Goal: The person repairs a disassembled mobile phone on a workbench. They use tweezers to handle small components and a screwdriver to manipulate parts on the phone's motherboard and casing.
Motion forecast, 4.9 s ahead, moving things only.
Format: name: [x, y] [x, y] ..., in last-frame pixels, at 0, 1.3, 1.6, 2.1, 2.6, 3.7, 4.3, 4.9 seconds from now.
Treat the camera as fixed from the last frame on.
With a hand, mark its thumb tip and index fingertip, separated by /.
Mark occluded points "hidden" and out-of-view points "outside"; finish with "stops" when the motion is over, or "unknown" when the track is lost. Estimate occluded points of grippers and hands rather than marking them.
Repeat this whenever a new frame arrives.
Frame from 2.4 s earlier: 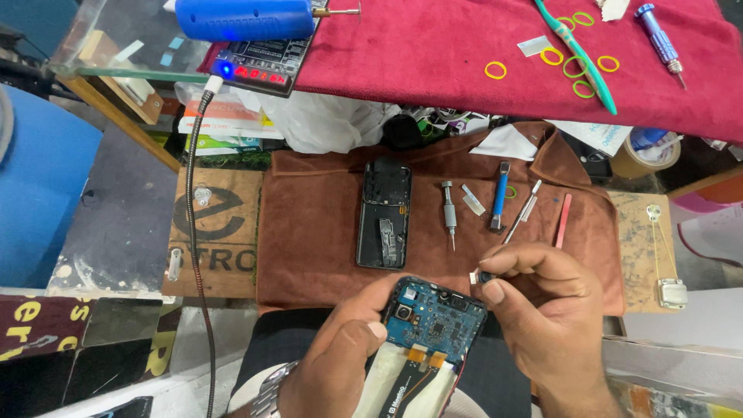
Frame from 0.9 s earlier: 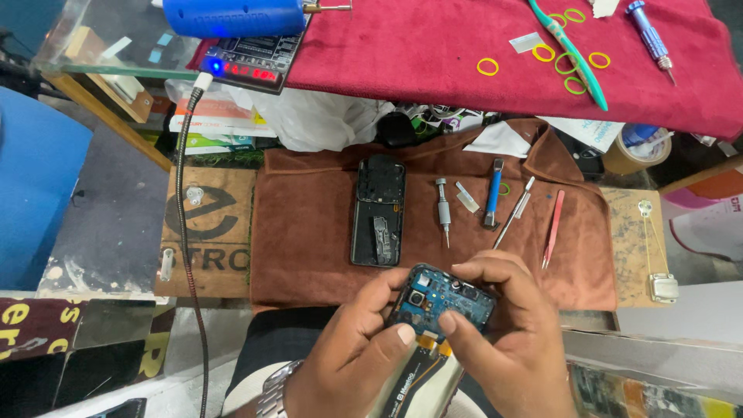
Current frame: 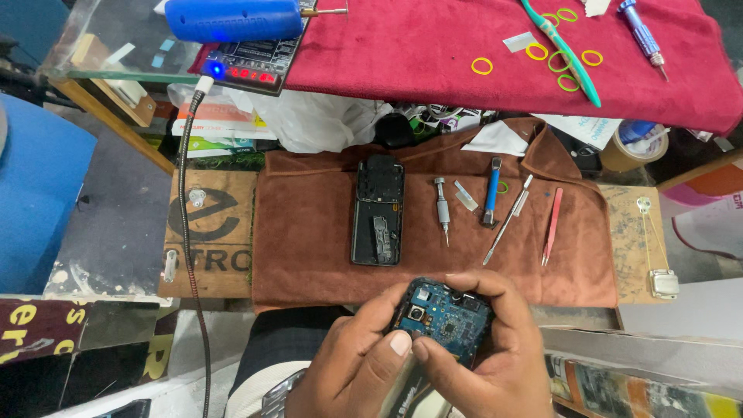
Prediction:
opened phone with blue motherboard: [430, 348] [432, 347] [434, 347] [437, 349] [440, 351] [452, 360] stops
left hand: [398, 340]/[414, 290] [398, 341]/[409, 293] [400, 345]/[416, 296] [406, 343]/[430, 299] [409, 347]/[429, 299] [421, 358]/[440, 306] [419, 365]/[436, 310] [413, 364]/[429, 311]
right hand: [424, 344]/[451, 283] [424, 339]/[447, 284] [424, 344]/[453, 287] [425, 355]/[459, 292] [424, 352]/[451, 292] [437, 369]/[454, 303] [439, 365]/[459, 309] [436, 367]/[454, 311]

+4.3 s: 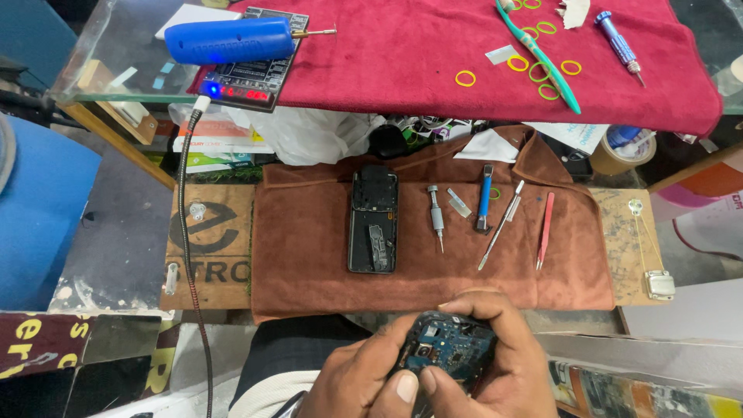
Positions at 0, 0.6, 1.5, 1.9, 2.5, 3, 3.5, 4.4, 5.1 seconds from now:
opened phone with blue motherboard: [439, 365] [438, 363] [427, 351] [422, 349] [438, 372] [444, 373] [444, 376] [436, 349] [442, 365]
left hand: [405, 367]/[423, 314] [401, 368]/[418, 316] [408, 362]/[414, 311] [398, 358]/[404, 302] [412, 376]/[390, 365] [415, 382]/[395, 362] [423, 381]/[396, 362] [416, 325]/[407, 314] [413, 351]/[408, 320]
right hand: [429, 368]/[447, 313] [426, 370]/[442, 315] [414, 358]/[429, 307] [408, 356]/[423, 296] [429, 371]/[448, 321] [432, 369]/[453, 320] [430, 374]/[452, 322] [422, 353]/[428, 298] [420, 374]/[439, 315]

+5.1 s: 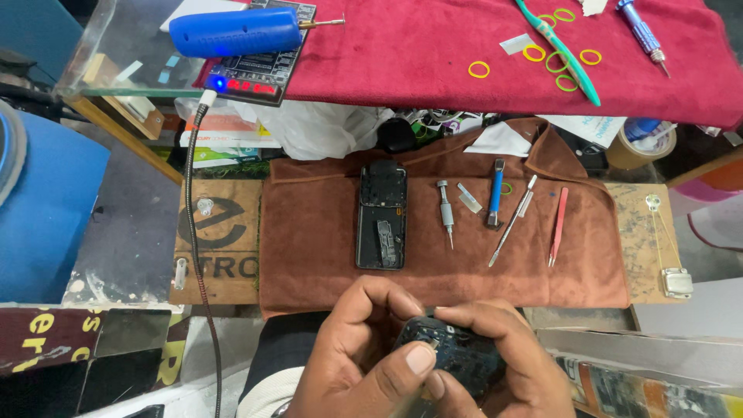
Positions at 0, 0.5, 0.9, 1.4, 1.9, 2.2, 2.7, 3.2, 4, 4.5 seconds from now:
opened phone with blue motherboard: [450, 363] [449, 359] [450, 361] [450, 367] [444, 360] [440, 367] [438, 372] [439, 373] [435, 349] [268, 289]
left hand: [420, 349]/[416, 317] [418, 352]/[419, 321] [419, 358]/[418, 329] [424, 364]/[420, 346] [407, 353]/[406, 338] [403, 347]/[397, 341] [408, 355]/[402, 346] [414, 365]/[406, 351] [406, 325]/[402, 312] [230, 214]/[248, 212]
right hand: [427, 372]/[447, 312] [440, 363]/[458, 326] [450, 364]/[461, 334] [448, 367]/[462, 350] [432, 358]/[450, 341] [435, 370]/[440, 340] [433, 369]/[446, 347] [438, 369]/[454, 354] [426, 327]/[435, 312] [458, 234]/[455, 228]

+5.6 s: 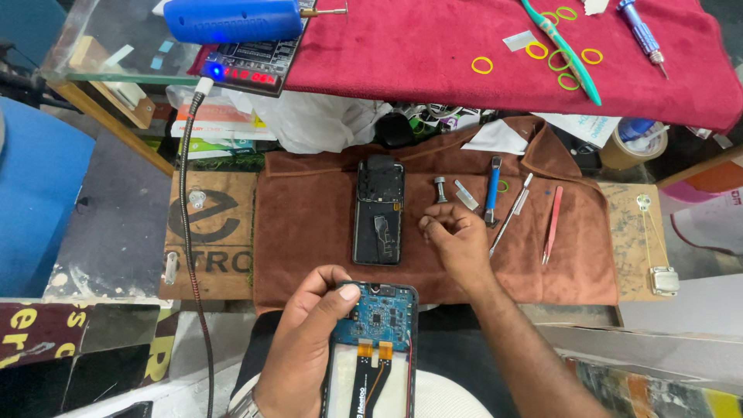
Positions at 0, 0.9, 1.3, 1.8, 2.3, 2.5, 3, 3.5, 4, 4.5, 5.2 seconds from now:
opened phone with blue motherboard: [374, 360] [408, 358] [409, 363] [411, 362] [382, 348] [253, 307] [216, 315] [227, 304] [243, 303] [323, 330] [372, 348]
black plastic motherboard cover: [380, 179] [380, 179] [380, 179] [380, 179] [380, 179] [380, 179] [379, 176] [424, 152] [378, 179] [367, 184] [367, 184]
left hand: [351, 288]/[351, 282] [356, 320]/[411, 279] [370, 340]/[411, 282] [372, 360]/[409, 294] [343, 327]/[377, 262] [180, 277]/[239, 192] [117, 289]/[183, 202] [54, 292]/[115, 211] [124, 284]/[191, 203] [263, 302]/[317, 233] [326, 319]/[373, 267]
right hand: [427, 223]/[427, 212] [454, 312]/[446, 297] [434, 303]/[427, 288] [438, 317]/[432, 298] [430, 256]/[416, 247] [414, 212]/[420, 187] [397, 205]/[402, 166] [436, 173]/[437, 166] [393, 208]/[402, 169] [399, 211]/[399, 197] [444, 203]/[444, 196]

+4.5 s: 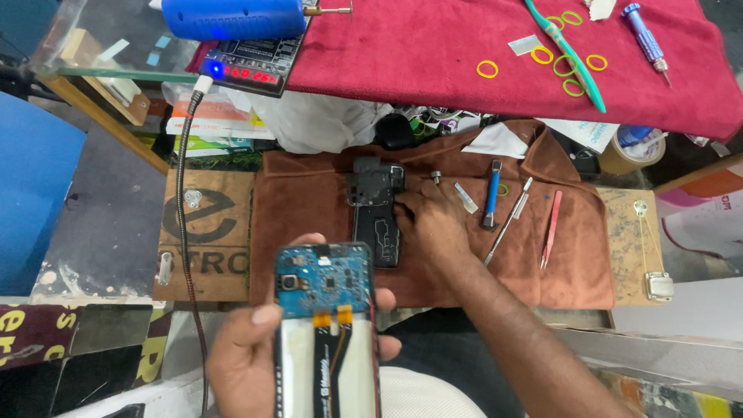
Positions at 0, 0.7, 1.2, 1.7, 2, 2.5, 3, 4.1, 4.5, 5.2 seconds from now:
opened phone with blue motherboard: [326, 337] [376, 355] [368, 353] [371, 348] [389, 355] [400, 366] [398, 375] [428, 365] [427, 359] [431, 356]
left hand: [266, 308]/[322, 236] [330, 325]/[377, 271] [324, 323]/[370, 270] [326, 310]/[375, 266] [342, 308]/[399, 270] [373, 330]/[426, 298] [364, 309]/[421, 294] [395, 358]/[400, 344] stops
right hand: [401, 213]/[401, 199] [447, 206]/[447, 199] [436, 226]/[432, 219] [420, 288]/[417, 273] [451, 261]/[447, 253] [435, 346]/[430, 327] [421, 350]/[393, 321] [428, 338]/[430, 319] [428, 347]/[441, 321] [418, 349]/[446, 315]

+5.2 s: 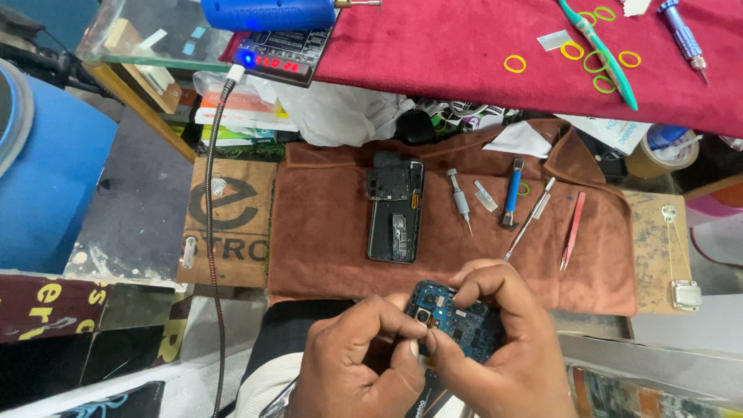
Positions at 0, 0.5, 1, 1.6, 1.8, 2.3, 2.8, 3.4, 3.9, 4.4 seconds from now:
opened phone with blue motherboard: [445, 345] [445, 346] [445, 347] [443, 353] [440, 352] [455, 340] [467, 336] [478, 352] [491, 331] [390, 294]
left hand: [409, 344]/[414, 334] [408, 348]/[414, 337] [408, 349]/[411, 340] [414, 350]/[398, 326] [413, 344]/[404, 317] [421, 341]/[407, 286] [424, 361]/[420, 292] [434, 369]/[439, 318] [439, 356]/[434, 309] [369, 274]/[368, 248]
right hand: [432, 338]/[461, 306] [433, 340]/[460, 307] [427, 344]/[457, 308] [431, 348]/[457, 297] [442, 341]/[456, 297] [451, 346]/[491, 273] [448, 358]/[501, 294] [453, 371]/[507, 314] [449, 337]/[497, 295] [417, 244]/[413, 220]

